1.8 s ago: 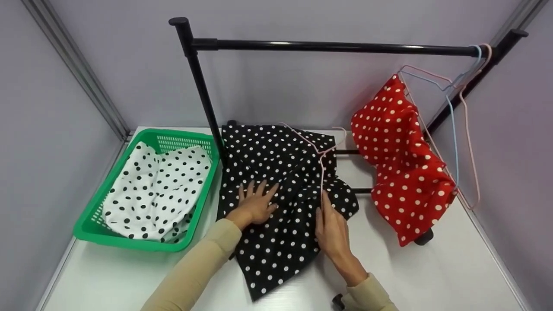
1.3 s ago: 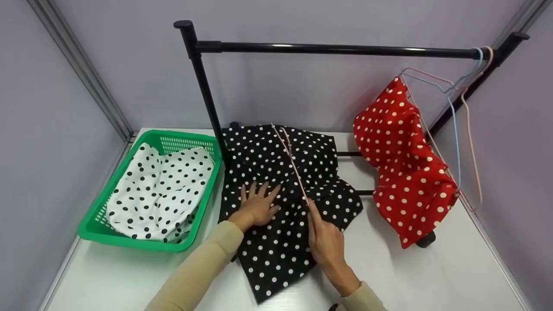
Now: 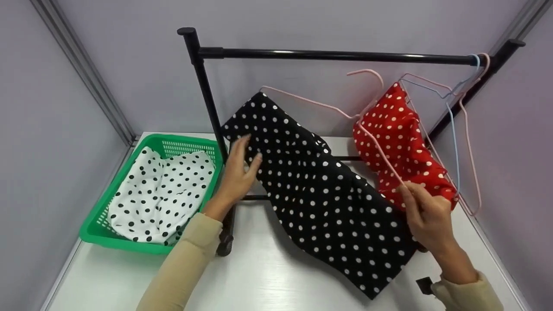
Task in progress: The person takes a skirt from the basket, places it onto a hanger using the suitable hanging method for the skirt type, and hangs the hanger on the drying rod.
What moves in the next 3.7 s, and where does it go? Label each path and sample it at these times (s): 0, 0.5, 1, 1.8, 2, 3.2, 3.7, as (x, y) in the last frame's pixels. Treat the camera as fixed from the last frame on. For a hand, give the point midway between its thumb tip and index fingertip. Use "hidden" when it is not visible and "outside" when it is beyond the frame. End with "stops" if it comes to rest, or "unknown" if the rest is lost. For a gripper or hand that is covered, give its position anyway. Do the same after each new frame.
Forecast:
black polka-dot skirt: (324, 197) (332, 212) (318, 221) (312, 221) (307, 199) (302, 199) hidden
pink wire hanger: (354, 123) (355, 130) (360, 123) (338, 121) (316, 97) (301, 103) hidden
left hand: (258, 144) (246, 116) (244, 126) (220, 145) (204, 144) (194, 152) unknown
right hand: (400, 190) (419, 191) (414, 181) (402, 165) (408, 153) (401, 154) unknown

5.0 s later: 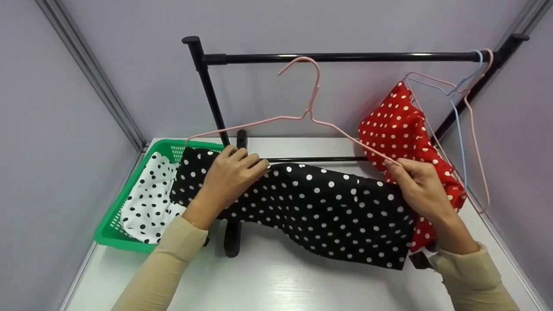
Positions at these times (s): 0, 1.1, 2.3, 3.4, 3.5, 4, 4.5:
black polka-dot skirt: (301, 203) (289, 214) (340, 206) (366, 164) (370, 163) (387, 166) (387, 170)
pink wire hanger: (308, 119) (293, 124) (352, 107) (413, 82) (419, 82) (433, 90) (434, 95)
left hand: (267, 166) (299, 175) (277, 150) (397, 184) (402, 190) (415, 200) (407, 195)
right hand: (393, 173) (378, 177) (427, 192) (425, 181) (427, 180) (444, 181) (445, 177)

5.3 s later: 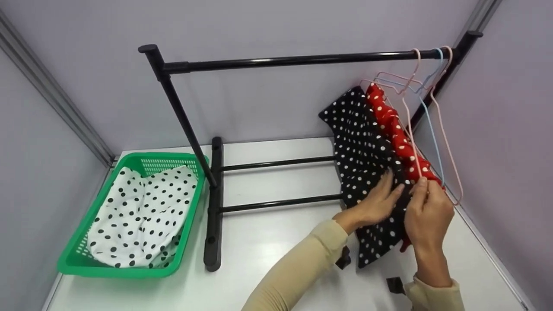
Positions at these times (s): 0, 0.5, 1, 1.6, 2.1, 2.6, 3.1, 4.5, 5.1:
black polka-dot skirt: (367, 166) (366, 169) (368, 172) (368, 172) (368, 173) (370, 176) (368, 176) (362, 177) (362, 177)
white polka-dot skirt: (141, 216) (141, 216) (141, 216) (141, 216) (141, 216) (141, 216) (141, 216) (151, 201) (158, 212)
left hand: (394, 174) (405, 212) (415, 225) (401, 224) (409, 235) (361, 232) (208, 195) (156, 186) (209, 220)
right hand: (416, 183) (418, 195) (424, 197) (443, 182) (436, 179) (437, 182) (437, 181) (323, 189) (230, 213)

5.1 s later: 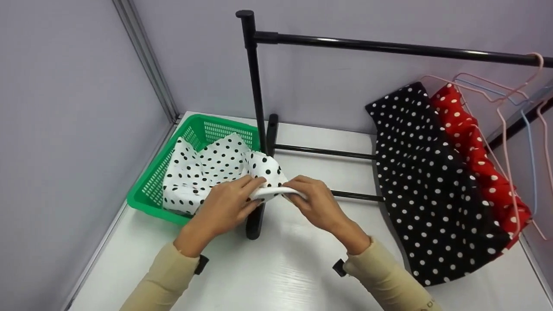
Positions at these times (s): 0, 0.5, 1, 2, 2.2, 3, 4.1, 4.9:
white polka-dot skirt: (220, 171) (239, 167) (243, 162) (269, 186) (270, 185) (278, 180) (302, 196) (316, 188)
left hand: (263, 190) (199, 174) (222, 135) (276, 195) (271, 187) (288, 201) (272, 156) (312, 149)
right hand: (283, 188) (308, 170) (316, 182) (303, 207) (301, 204) (328, 173) (357, 184) (357, 176)

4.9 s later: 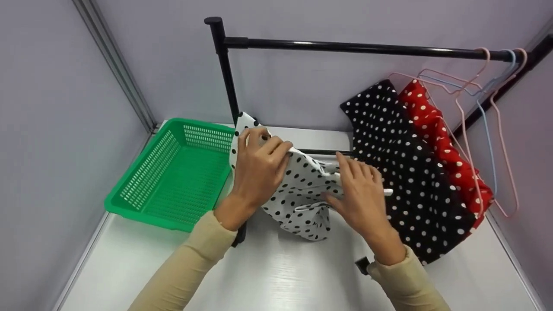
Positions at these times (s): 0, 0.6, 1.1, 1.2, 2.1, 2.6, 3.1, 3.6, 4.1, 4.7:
white polka-dot skirt: (296, 186) (314, 204) (330, 224) (329, 221) (306, 190) (303, 202) (301, 195) (303, 208) (300, 207) (300, 204)
left hand: (289, 148) (284, 176) (316, 221) (320, 225) (267, 165) (245, 159) (248, 139) (251, 209) (247, 246) (257, 234)
right hand: (335, 171) (362, 160) (367, 155) (367, 154) (373, 151) (358, 168) (354, 155) (357, 175) unknown

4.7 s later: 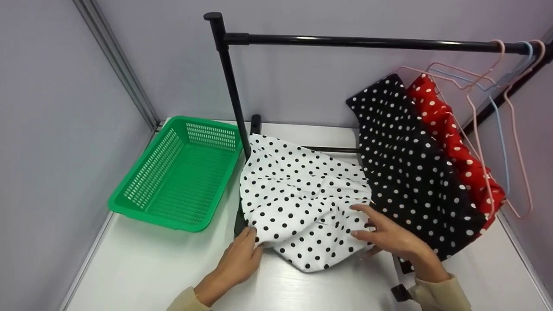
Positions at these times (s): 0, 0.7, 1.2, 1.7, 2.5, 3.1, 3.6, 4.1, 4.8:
white polka-dot skirt: (304, 203) (304, 221) (305, 222) (306, 218) (310, 220) (311, 226) (313, 229) (305, 219) (303, 193)
left hand: (261, 233) (241, 217) (287, 236) (303, 248) (304, 248) (302, 209) (281, 182) (305, 151) (305, 133)
right hand: (352, 214) (377, 236) (363, 197) (358, 175) (346, 169) (362, 199) (372, 210) (362, 193) (345, 150)

